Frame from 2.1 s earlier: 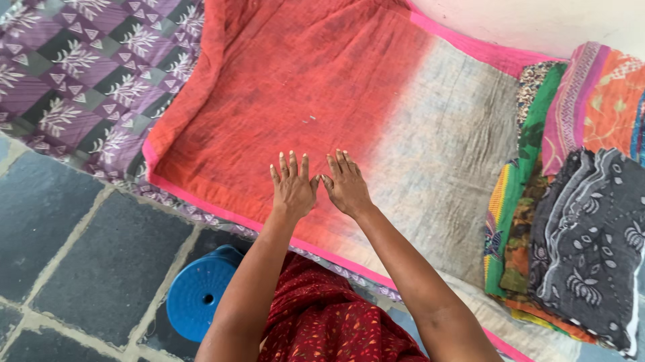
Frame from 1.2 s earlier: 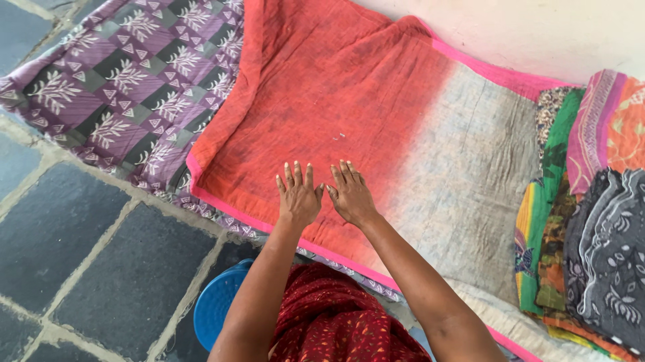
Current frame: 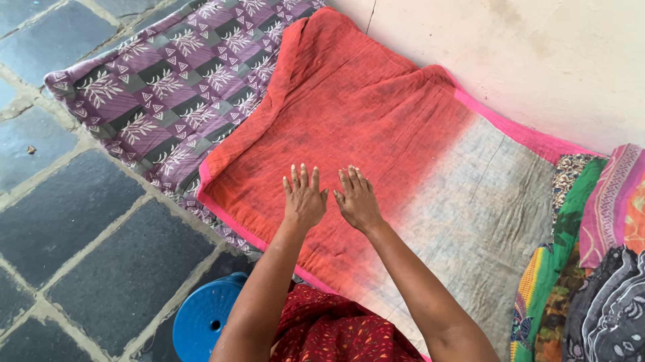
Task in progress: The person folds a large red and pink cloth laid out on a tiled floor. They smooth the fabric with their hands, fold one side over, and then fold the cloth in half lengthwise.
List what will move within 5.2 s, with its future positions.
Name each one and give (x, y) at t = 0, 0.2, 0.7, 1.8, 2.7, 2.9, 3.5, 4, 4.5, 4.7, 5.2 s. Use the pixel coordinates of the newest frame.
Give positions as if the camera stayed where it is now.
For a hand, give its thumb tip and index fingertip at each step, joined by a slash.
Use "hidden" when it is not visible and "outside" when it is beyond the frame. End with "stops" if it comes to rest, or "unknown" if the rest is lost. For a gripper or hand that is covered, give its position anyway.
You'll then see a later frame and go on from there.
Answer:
left hand: (327, 190)/(313, 167) (327, 191)/(313, 167) (325, 195)/(312, 171) (320, 194)/(307, 169) (313, 197)/(302, 172) (312, 195)/(301, 169) (311, 200)/(302, 174) (306, 200)/(296, 174) (309, 210)/(299, 186) (311, 213)/(299, 188) (300, 224)/(283, 203)
right hand: (335, 193)/(342, 171) (335, 191)/(342, 171) (334, 193)/(341, 173) (329, 191)/(336, 171) (327, 192)/(334, 171) (325, 193)/(332, 173) (324, 194)/(331, 174) (320, 195)/(327, 175) (321, 205)/(329, 187) (321, 206)/(329, 187) (315, 213)/(319, 192)

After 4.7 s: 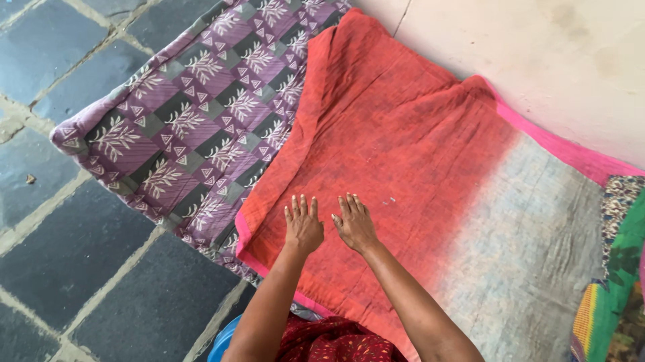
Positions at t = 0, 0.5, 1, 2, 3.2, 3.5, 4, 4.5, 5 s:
red and grey cloth with pink border: (423, 196) (423, 196) (436, 168) (421, 173) (391, 156) (388, 158) (392, 165) (407, 168) (400, 173)
left hand: (322, 223)/(312, 197) (310, 233)/(294, 209) (284, 238)/(275, 248) (349, 259)/(346, 253) (304, 241)/(302, 239) (311, 238)/(305, 235) (306, 227)/(302, 209) (290, 214)/(292, 185) (344, 232)/(333, 214)
right hand: (333, 216)/(342, 197) (327, 223)/(332, 201) (322, 224)/(327, 202) (326, 232)/(328, 208) (309, 229)/(309, 223) (305, 222)/(307, 220) (332, 232)/(328, 234) (338, 252)/(330, 249) (337, 194)/(334, 202)

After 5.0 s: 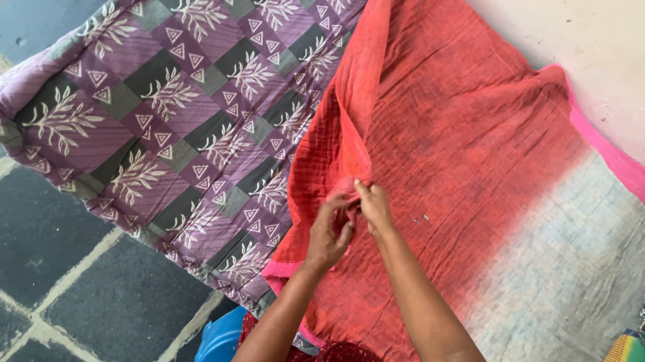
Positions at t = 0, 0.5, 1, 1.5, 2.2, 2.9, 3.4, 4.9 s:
red and grey cloth with pink border: (460, 196) (464, 188) (462, 180) (454, 183) (435, 180) (437, 187) (437, 191) (463, 216)
left hand: (350, 226)/(346, 201) (345, 212)/(331, 190) (282, 184)/(282, 178) (175, 149)/(176, 140) (239, 235)/(238, 247) (249, 243)/(244, 252) (243, 249)/(237, 258) (293, 293)/(266, 289)
right hand: (357, 179)/(350, 187) (350, 137)/(339, 143) (316, 108)/(309, 105) (271, 107)/(272, 91) (287, 249)/(283, 206) (285, 252)/(282, 208) (321, 294)/(337, 284) (338, 346)/(347, 348)

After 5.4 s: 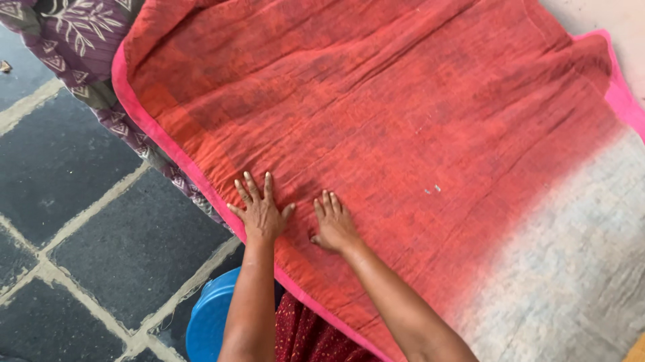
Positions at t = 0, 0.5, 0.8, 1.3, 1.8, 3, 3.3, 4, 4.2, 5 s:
red and grey cloth with pink border: (443, 166) (435, 141) (435, 141) (435, 141) (435, 141) (435, 141) (435, 141) (435, 141) (435, 141) (448, 150)
left hand: (295, 206)/(266, 173) (295, 204)/(241, 163) (294, 206)/(243, 164) (283, 213)/(245, 174) (274, 131)/(264, 104) (273, 126)/(263, 101) (272, 126)/(262, 101) (262, 135)/(257, 107) (250, 104)/(249, 77) (213, 63)/(205, 48)
right hand: (313, 237)/(319, 195) (306, 236)/(311, 195) (307, 238)/(311, 197) (300, 209)/(312, 194) (286, 146)/(310, 120) (280, 145)/(302, 124) (280, 144)/(301, 124) (276, 152)/(303, 130) (285, 156)/(314, 136) (266, 153)/(298, 140)

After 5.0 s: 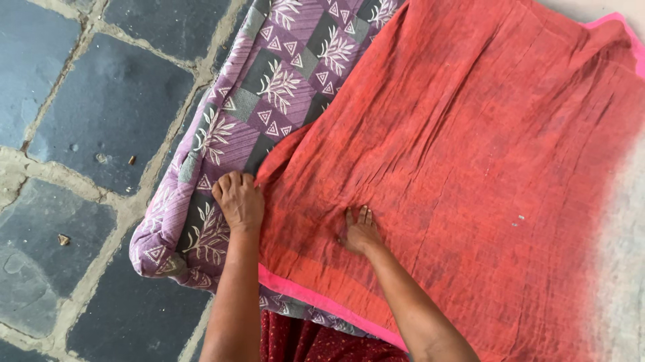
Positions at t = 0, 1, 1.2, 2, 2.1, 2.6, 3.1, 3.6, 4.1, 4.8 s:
red and grey cloth with pink border: (514, 176) (498, 168) (489, 165) (469, 190) (477, 195) (482, 210) (480, 213) (469, 215) (454, 199) (448, 196)
left hand: (261, 184)/(248, 175) (194, 200)/(183, 203) (198, 206)/(178, 210) (191, 199)/(173, 204) (190, 196)/(171, 204) (178, 220)/(161, 237) (161, 218)/(153, 233) (175, 222)/(166, 234) (186, 262)/(185, 268) (190, 250)/(192, 258)
right hand: (333, 236)/(351, 207) (323, 242)/(324, 221) (287, 289)/(298, 262) (289, 295)/(290, 296) (278, 302)/(289, 308) (277, 311)/(280, 313) (287, 303)/(289, 308) (243, 199)/(233, 175) (253, 181)/(250, 179) (221, 189)/(224, 188)

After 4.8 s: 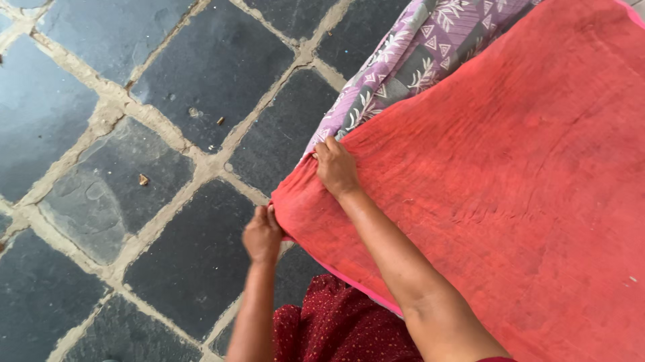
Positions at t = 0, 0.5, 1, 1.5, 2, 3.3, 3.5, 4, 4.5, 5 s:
red and grey cloth with pink border: (554, 211) (540, 203) (558, 208) (575, 205) (604, 205) (591, 226) (589, 229) (607, 234) (596, 238) (603, 224)
left hand: (271, 205)/(268, 213) (309, 186)/(295, 168) (327, 190)/(319, 167) (329, 191)/(324, 167) (328, 194)/(324, 170) (318, 204)/(315, 179) (318, 203)/(315, 179) (322, 212)/(320, 185) (364, 176)/(366, 151) (368, 159)/(367, 137)
right hand: (315, 153)/(318, 152) (316, 157)/(319, 157) (329, 157)/(331, 145) (330, 156)/(338, 158) (334, 157)/(339, 157) (388, 150)/(392, 148) (394, 151)/(394, 152) (376, 161)/(383, 154) (370, 166)/(377, 160) (367, 151)/(376, 147)

